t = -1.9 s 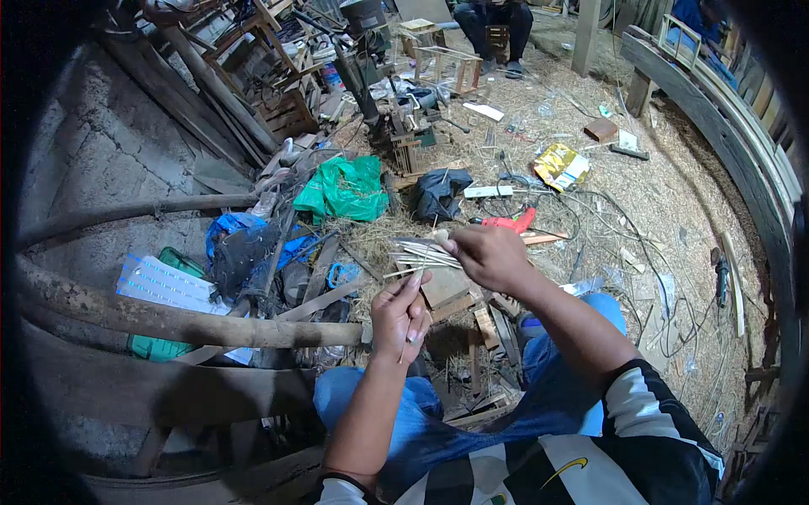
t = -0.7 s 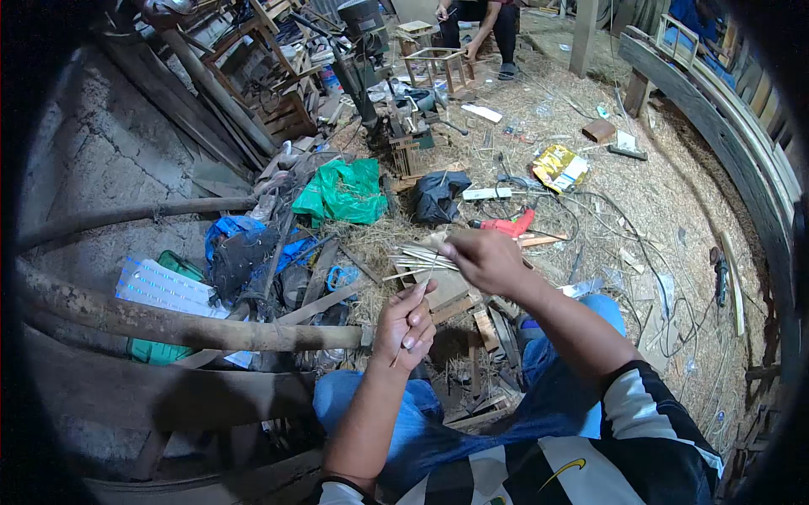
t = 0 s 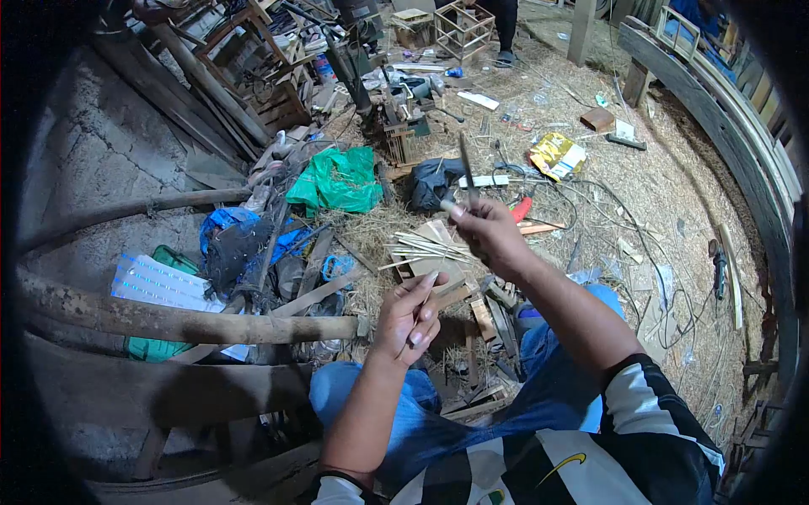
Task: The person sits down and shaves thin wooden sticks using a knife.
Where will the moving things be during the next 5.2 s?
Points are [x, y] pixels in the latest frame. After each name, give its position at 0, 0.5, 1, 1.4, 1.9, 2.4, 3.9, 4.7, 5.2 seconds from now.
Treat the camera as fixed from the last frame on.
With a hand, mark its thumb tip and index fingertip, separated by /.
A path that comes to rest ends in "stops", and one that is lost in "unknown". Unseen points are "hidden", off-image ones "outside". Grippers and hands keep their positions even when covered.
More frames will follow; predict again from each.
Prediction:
knife with dark handle: [470, 184] [441, 209] [427, 252] [416, 254] [443, 222] [432, 229] [443, 223] [467, 182] [446, 220]
thin shaved wooden stick: [434, 278] [437, 228] [427, 221] [428, 223] [431, 226] [431, 224] [436, 229] [418, 231] [419, 259]
left hand: [422, 279]/[443, 278] [422, 275]/[434, 279] [413, 275]/[423, 271] [417, 271]/[425, 268] [420, 276]/[428, 274] [417, 274]/[426, 272] [422, 282]/[428, 279] [418, 275]/[429, 276] [418, 268]/[420, 259]
right hand: [452, 209]/[451, 220] [458, 212]/[466, 217] [442, 263]/[448, 256] [432, 259]/[448, 257] [446, 231]/[455, 228] [444, 238]/[454, 238] [439, 221]/[458, 229] [466, 198]/[456, 217] [431, 244]/[437, 255]

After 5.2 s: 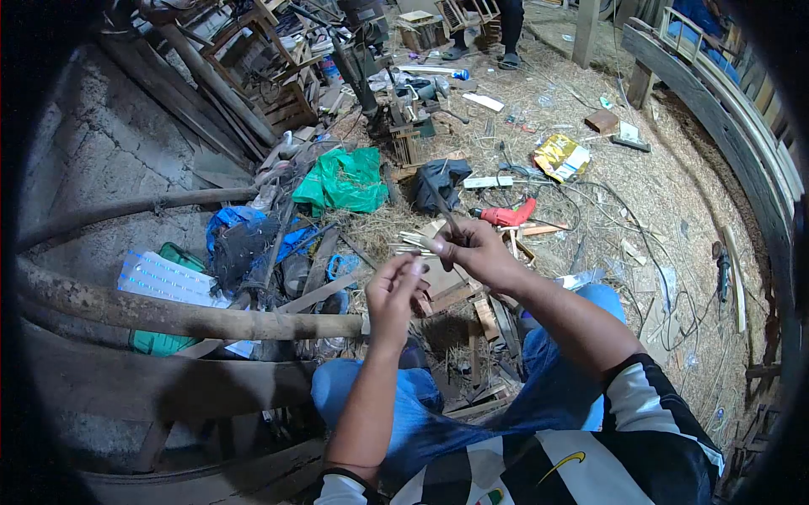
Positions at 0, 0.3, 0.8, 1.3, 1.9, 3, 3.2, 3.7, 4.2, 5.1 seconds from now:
knife with dark handle: [447, 217] [434, 224] [457, 194] [430, 208] [415, 253] [416, 251] [421, 245] [440, 223] [444, 206] [420, 250]
thin shaved wooden stick: [421, 255] [397, 262] [407, 294] [420, 262] [418, 259] [420, 256] [415, 255] [424, 256] stops
left hand: [420, 264]/[423, 256] [392, 257]/[400, 254] [404, 284]/[418, 268] [418, 273]/[423, 267] [414, 274]/[419, 263] [416, 271]/[421, 259] [412, 270]/[414, 259] [419, 275]/[422, 263] stops
right hand: [433, 240]/[438, 251] [426, 261]/[435, 268] [448, 217]/[455, 234] [449, 226]/[455, 217] [435, 259]/[443, 251] [439, 250]/[440, 244] [443, 244]/[447, 238] [445, 228]/[454, 227] [460, 211]/[470, 215] [445, 245]/[453, 240]

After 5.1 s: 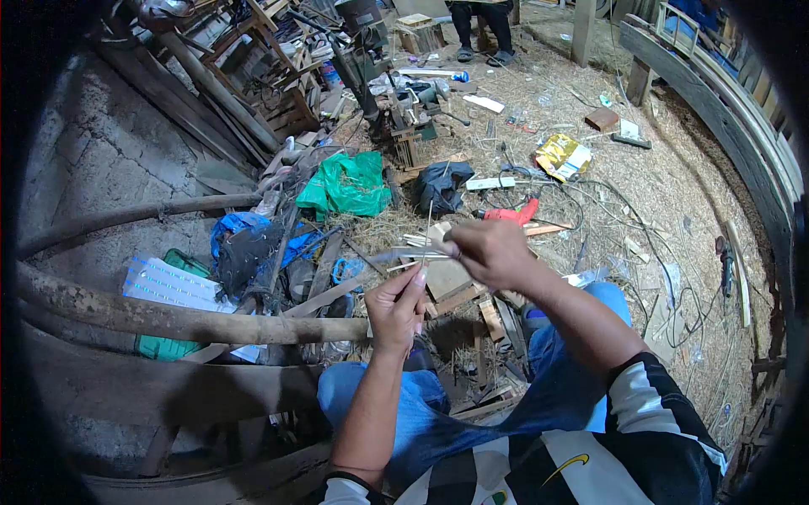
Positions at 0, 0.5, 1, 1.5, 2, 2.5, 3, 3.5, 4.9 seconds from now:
knife with dark handle: [423, 251] [428, 239] [452, 209] [460, 197] [442, 223] [423, 252] [438, 235] [421, 255] [423, 258]
thin shaved wooden stick: [423, 261] [428, 266] [425, 271] [432, 275] [421, 293] [414, 304] stops
right hand: [448, 246]/[456, 240] [448, 236]/[459, 238] [453, 220]/[468, 226] [455, 208]/[461, 225] [452, 228]/[463, 230] [441, 252]/[460, 251] [443, 237]/[463, 243] [440, 250]/[458, 248] [436, 259]/[455, 257]

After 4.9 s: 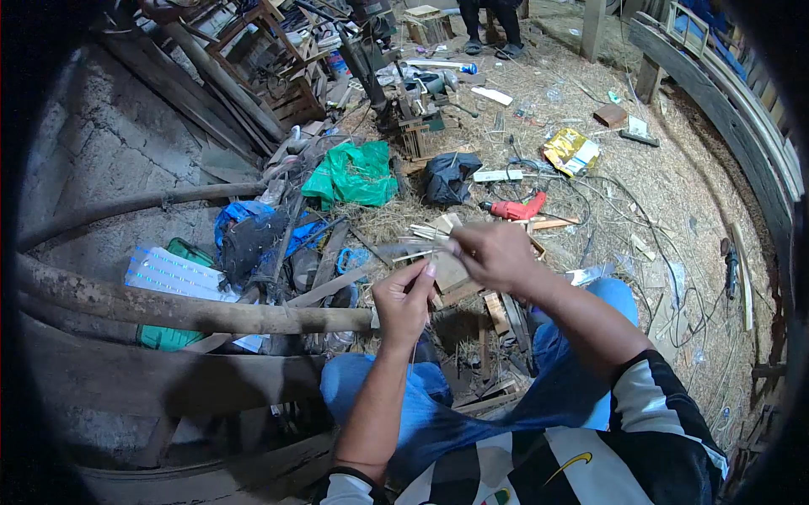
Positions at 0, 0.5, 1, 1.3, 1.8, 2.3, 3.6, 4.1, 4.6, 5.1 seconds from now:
knife with dark handle: [432, 247] [439, 227] [442, 228] [453, 198] [457, 191] [435, 244] [416, 263] [442, 233] [445, 238] [488, 177]
thin shaved wooden stick: [425, 290] [420, 287] [422, 289] [425, 289] [439, 288] [421, 279] [431, 236] [429, 235] [438, 235] [455, 237]
left hand: [431, 266]/[433, 261] [427, 262]/[428, 256] [432, 265]/[431, 258] [436, 267]/[433, 262] [450, 271]/[450, 264] [426, 265]/[427, 259] [425, 269]/[426, 260] [426, 270]/[427, 256] [431, 272]/[433, 259] [444, 277]/[445, 265]
right hand: [446, 249]/[464, 247] [459, 229]/[473, 231] [454, 236]/[471, 237] [466, 207]/[484, 217] [454, 218]/[462, 227] [451, 247]/[462, 241] [447, 271]/[454, 258] [457, 238]/[469, 233] [455, 240]/[464, 240] [483, 182]/[490, 193]

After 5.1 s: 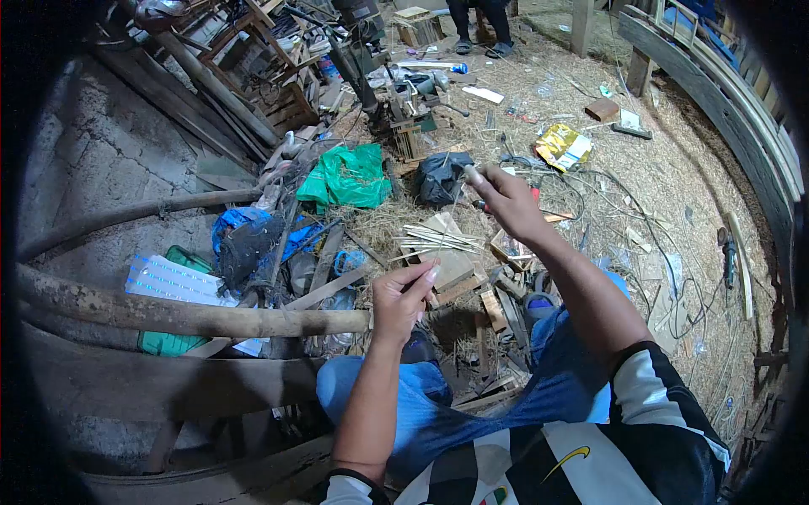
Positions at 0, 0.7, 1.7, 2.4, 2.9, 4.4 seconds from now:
knife with dark handle: [474, 174] [533, 208] [516, 266] [505, 263] [490, 239] [288, 272]
thin shaved wooden stick: [444, 234] [452, 265] hidden hidden hidden hidden
flat pale wooden stick: hidden hidden hidden hidden [459, 253] [270, 308]
left hand: [434, 273]/[434, 262] [451, 269]/[448, 270] [482, 231]/[483, 241] [475, 241]/[477, 251] [461, 253]/[464, 260] [248, 285]/[265, 284]
right hand: [469, 179]/[477, 190] [519, 228]/[529, 227] [519, 261]/[521, 271] [515, 258]/[519, 264] [482, 241]/[489, 238] [280, 309]/[294, 311]

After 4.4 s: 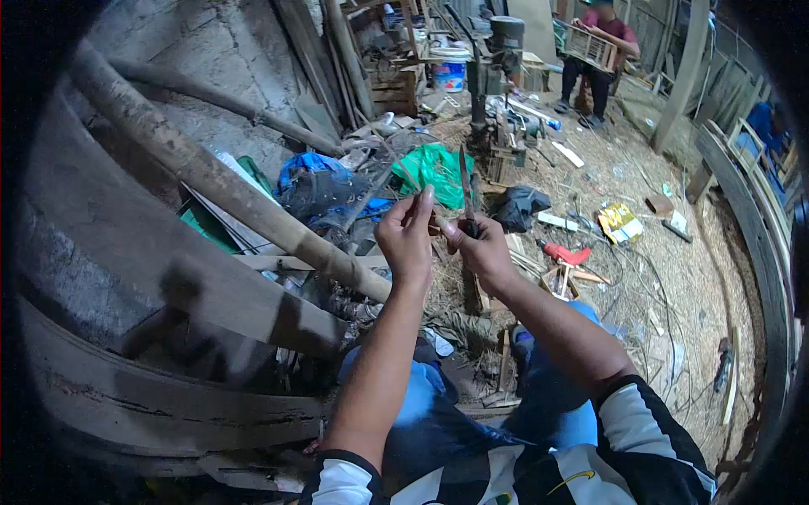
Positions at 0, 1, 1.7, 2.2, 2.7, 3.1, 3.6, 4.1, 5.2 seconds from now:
knife with dark handle: [468, 199] [438, 198] [441, 194] [436, 201] [450, 198] [428, 199] [412, 209] [419, 233] [426, 243]
flat pale wooden stick: [430, 222] [396, 175] [421, 209] [419, 214] [371, 211] [418, 220] [402, 213] [410, 209] [419, 229]
left hand: [426, 193]/[432, 202] [418, 207]/[419, 208] [430, 242]/[430, 244] [426, 242]/[427, 245] [378, 226]/[386, 225] [421, 241]/[432, 247] [398, 232]/[414, 244] [402, 236]/[417, 248] [416, 244]/[427, 256]
right hand: [444, 225]/[446, 235] [432, 236]/[436, 230] [424, 222]/[431, 226] [421, 223]/[427, 229] [432, 204]/[435, 212] [415, 222]/[420, 229] [421, 209]/[428, 213] [429, 235]/[439, 231] [439, 235]/[442, 232]

